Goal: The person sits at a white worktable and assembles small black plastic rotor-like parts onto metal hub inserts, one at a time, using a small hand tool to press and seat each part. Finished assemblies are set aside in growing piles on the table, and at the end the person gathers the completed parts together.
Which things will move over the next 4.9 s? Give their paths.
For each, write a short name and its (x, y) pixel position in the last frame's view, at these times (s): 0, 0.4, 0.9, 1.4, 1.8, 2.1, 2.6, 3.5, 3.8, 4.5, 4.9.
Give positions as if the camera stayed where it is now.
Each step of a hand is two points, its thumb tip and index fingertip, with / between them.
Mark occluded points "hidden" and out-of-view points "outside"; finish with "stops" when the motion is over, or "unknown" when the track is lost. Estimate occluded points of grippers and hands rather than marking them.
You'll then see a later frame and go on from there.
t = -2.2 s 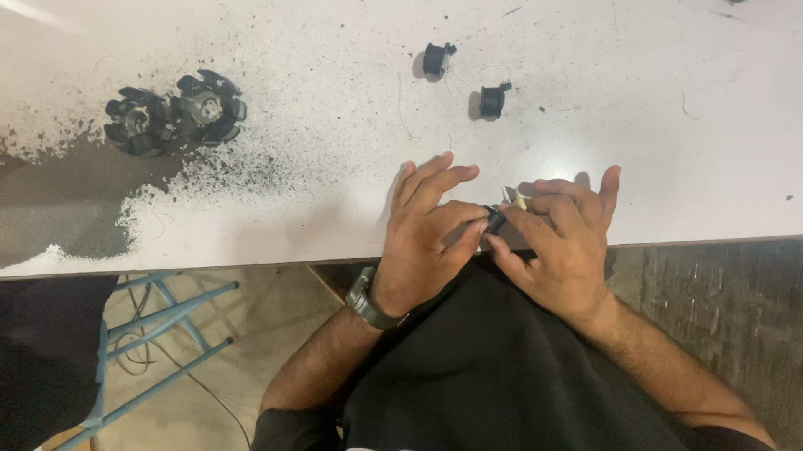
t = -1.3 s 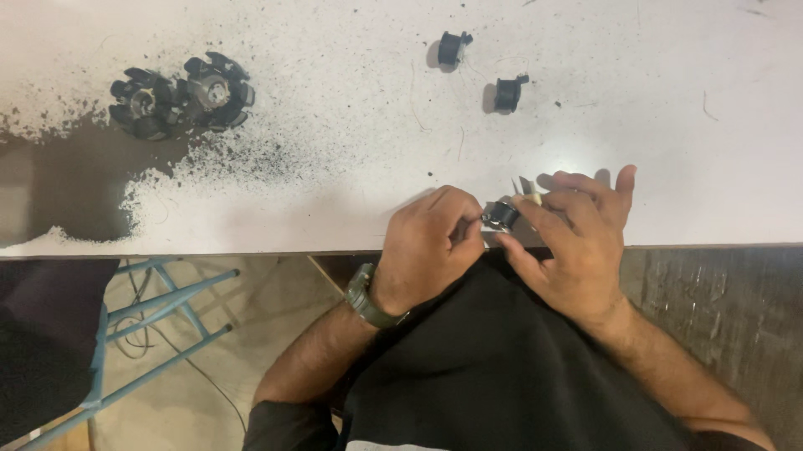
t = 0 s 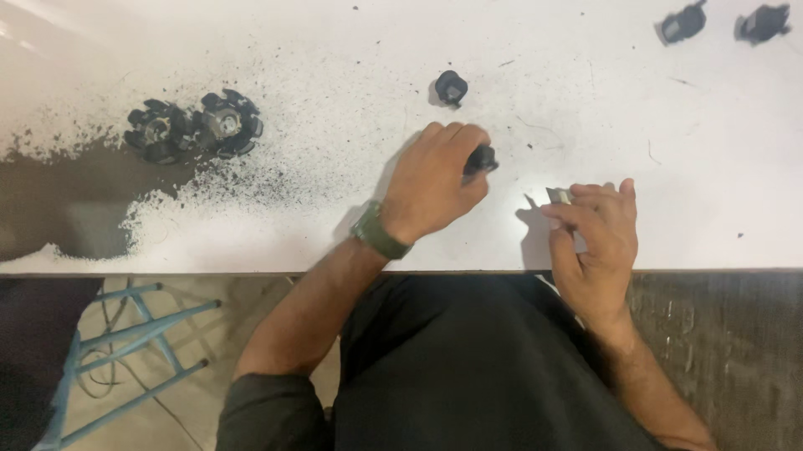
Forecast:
small knife with cream handle: (558, 197) (496, 207) (528, 234) (511, 214) (520, 227) (502, 272) (500, 271) (503, 275) (539, 236) (500, 224) (496, 227)
small black plastic bobbin: (479, 159) (474, 231) (485, 231) (479, 233) (480, 235) (480, 236) (482, 235) (480, 235) (484, 232) (482, 243) (481, 246)
left hand: (481, 174)/(481, 147) (460, 252)/(471, 218) (474, 262)/(471, 234) (473, 252)/(472, 243) (469, 261)/(463, 247) (467, 252)/(465, 242) (472, 257)/(470, 252) (467, 254)/(468, 245) (463, 250)/(461, 225) (462, 248)/(460, 246) (463, 256)/(464, 247)
right hand: (560, 222)/(547, 206) (479, 253)/(486, 222) (513, 254)/(511, 244) (489, 258)/(496, 224) (499, 258)/(503, 244) (494, 269)/(498, 259) (489, 266)/(493, 260) (500, 259)/(492, 262) (531, 246)/(523, 241) (477, 264)/(488, 236) (475, 265)/(488, 238)

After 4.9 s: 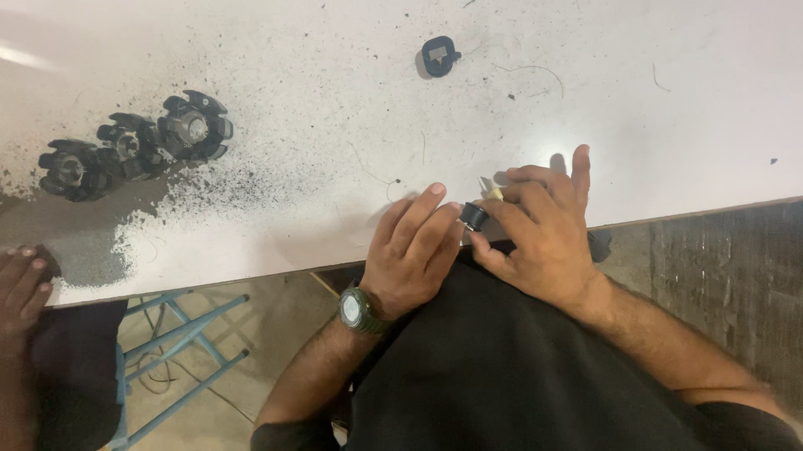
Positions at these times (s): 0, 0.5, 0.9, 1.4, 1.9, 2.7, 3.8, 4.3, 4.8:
small knife with cream handle: (492, 190) (497, 189) (523, 219) (511, 250) (538, 222) (511, 159) (506, 227) stops
small black plastic bobbin: (473, 217) (473, 218) (472, 218) (478, 221) (496, 186) (621, 17) stops
small black plastic bobbin: (438, 56) (438, 56) (438, 56) (438, 56) (438, 56) (486, 192) (484, 196) stops
left hand: (459, 228)/(458, 219) (453, 225)/(447, 218) (458, 230)/(453, 212) (465, 227)/(460, 221) (468, 211)/(460, 209) (500, 217)/(475, 167) (475, 218)/(470, 207) (475, 217)/(472, 217) (474, 216)/(470, 207)
right hand: (475, 234)/(484, 204) (486, 235)/(486, 206) (515, 236)/(515, 225) (500, 239)/(503, 235) (516, 212)/(519, 201) (498, 211)/(497, 171) (503, 235)/(511, 218) (502, 227)/(507, 217) (501, 228)/(504, 221)

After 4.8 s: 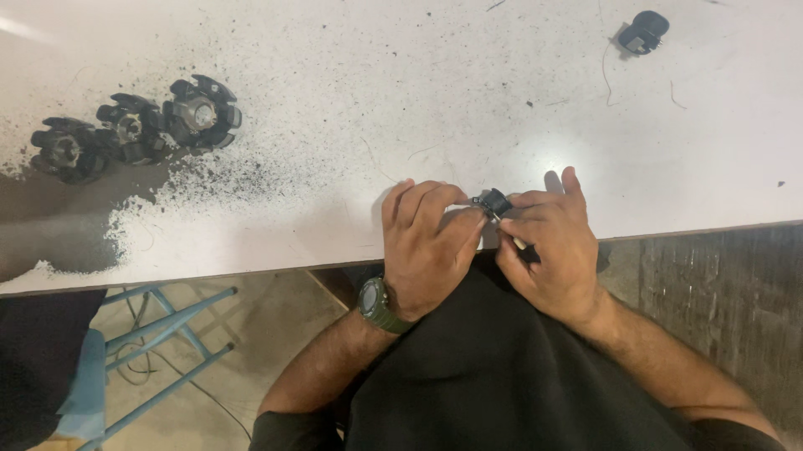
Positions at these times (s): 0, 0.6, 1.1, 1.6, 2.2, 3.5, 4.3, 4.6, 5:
small knife with cream handle: (513, 236) (513, 246) (523, 173) (513, 182) (517, 182) outside (501, 222) (545, 177) (560, 190)
black stator with metal hub: (202, 113) (202, 113) (202, 113) (202, 113) (202, 113) (202, 113) (257, 114) (369, 132) (468, 203)
left hand: (480, 221)/(477, 212) (475, 220)/(478, 212) (473, 225)/(477, 176) (466, 231)/(467, 216) (465, 221)/(458, 219) (342, 253)/(337, 248) (308, 156)/(198, 94) (412, 166)/(362, 49) (506, 247)/(476, 152)
right hand: (506, 234)/(510, 227) (508, 227)/(507, 231) (496, 229)/(510, 188) (489, 225)/(500, 194) (499, 233)/(505, 200) outside (492, 229)/(487, 225) (549, 187)/(547, 189) (555, 200)/(577, 189)

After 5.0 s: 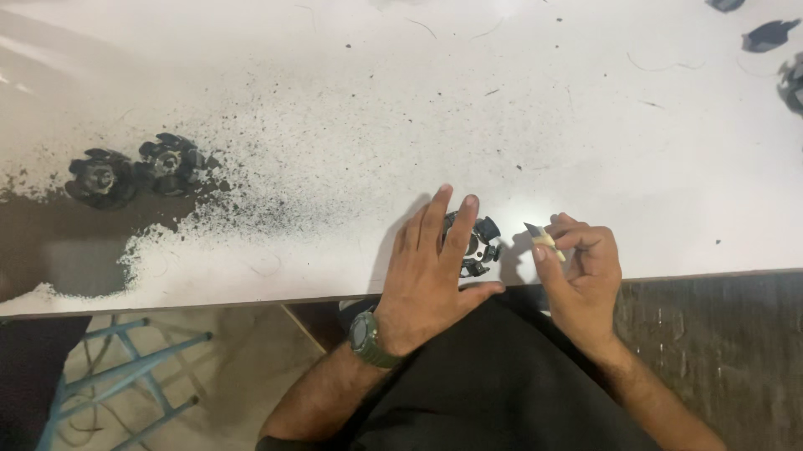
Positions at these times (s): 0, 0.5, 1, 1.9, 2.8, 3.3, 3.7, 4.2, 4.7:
small knife with cream handle: (543, 241) (504, 254) (498, 265) (504, 262) (506, 248) (500, 245) (495, 265) (492, 263) (574, 207)
black stator with metal hub: (469, 244) (468, 244) (468, 247) (474, 246) (468, 249) (467, 252) (467, 256) (474, 254) (541, 199)
left hand: (498, 288)/(477, 202) (486, 267)/(462, 231) (469, 253)/(463, 240) (471, 251)/(467, 241) (462, 243)/(456, 222) (459, 252)/(461, 233) (457, 248)/(456, 237) (454, 255)/(455, 242) (410, 250)/(403, 201)
right hand: (539, 249)/(557, 241) (498, 263)/(510, 244) (493, 267)/(501, 255) (497, 265)/(505, 254) (499, 247)/(506, 239) (489, 247)/(497, 237) (483, 262)/(488, 255) (484, 260)/(490, 255) (561, 211)/(575, 206)

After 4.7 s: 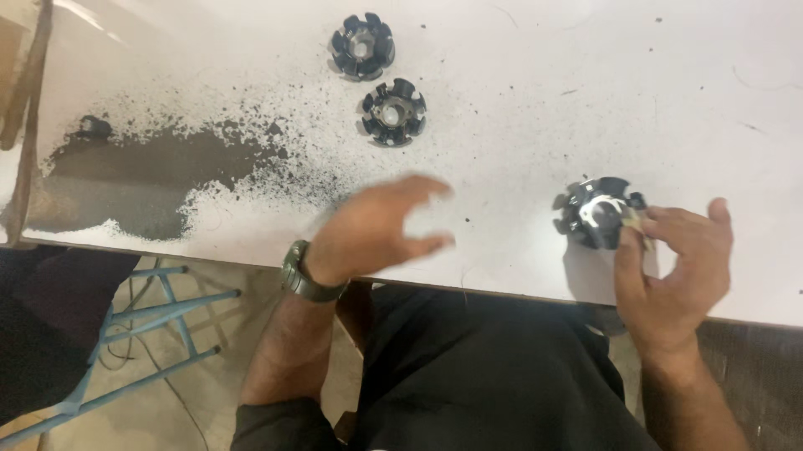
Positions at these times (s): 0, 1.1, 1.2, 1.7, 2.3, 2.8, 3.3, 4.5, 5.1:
small knife with cream handle: (636, 227) (542, 246) (543, 244) (542, 264) (536, 261) (543, 263) (535, 259) (534, 262) (531, 266)
black stator with metal hub: (601, 213) (710, 148) stops
black stator with metal hub: (393, 113) (500, 242) (501, 240) (510, 244) (511, 244) (514, 243) (512, 243) (512, 254) (513, 254)
left hand: (453, 244)/(454, 194) (470, 236)/(465, 224) (474, 245)/(472, 215) (502, 254)/(501, 235) (510, 251)/(507, 241) (502, 241)/(502, 237) (504, 241)/(502, 234) (495, 248)/(495, 233) (490, 253)/(491, 241)
right hand: (620, 229)/(638, 226) (531, 251)/(540, 239) (533, 249)/(540, 238) (532, 264)/(543, 254) (528, 262)/(536, 247) (533, 262)/(539, 250) (530, 258)/(535, 248) (522, 262)/(530, 251) (520, 262)/(530, 255)

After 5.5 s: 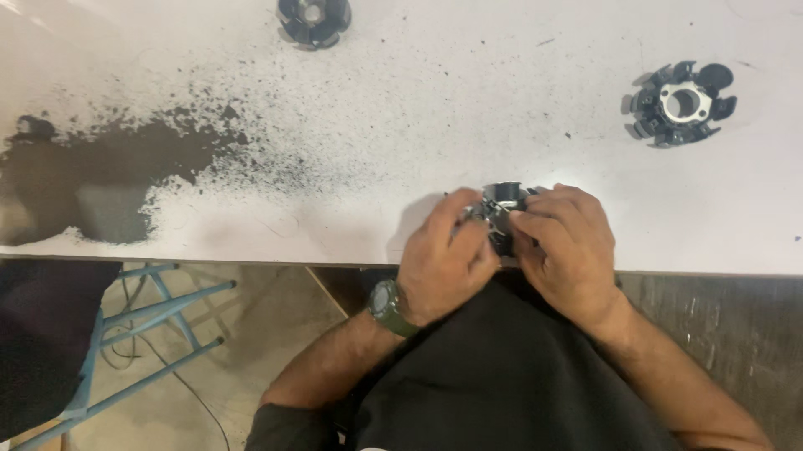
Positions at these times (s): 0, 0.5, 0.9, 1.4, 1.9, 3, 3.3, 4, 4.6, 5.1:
small knife with cream handle: (514, 219) (661, 151) (662, 150) (541, 224) (523, 203) (532, 246) (533, 249) (539, 236) (528, 248) (523, 252)
black stator with metal hub: (504, 219) (632, 152) (629, 151) (643, 148) stops
black stator with metal hub: (314, 16) (323, 9) (436, 168) (497, 226) (499, 232) (501, 229) (502, 231) (494, 234) stops
left hand: (488, 238)/(484, 229) (366, 42)/outside (454, 205)/(434, 125) (502, 227)/(488, 212) (499, 246)/(491, 219) (497, 230)/(492, 225) (494, 232)/(488, 228) (487, 222)/(486, 205) (482, 220)/(482, 205) (476, 235)/(475, 221)
right hand: (519, 227)/(519, 218) (652, 153)/(665, 152) (652, 155)/(671, 148) (529, 226)/(536, 212) (527, 216)/(531, 203) (520, 243)/(528, 230) (520, 248)/(528, 233) (525, 231)/(537, 219) (512, 245)/(523, 235) (512, 246)/(520, 241)

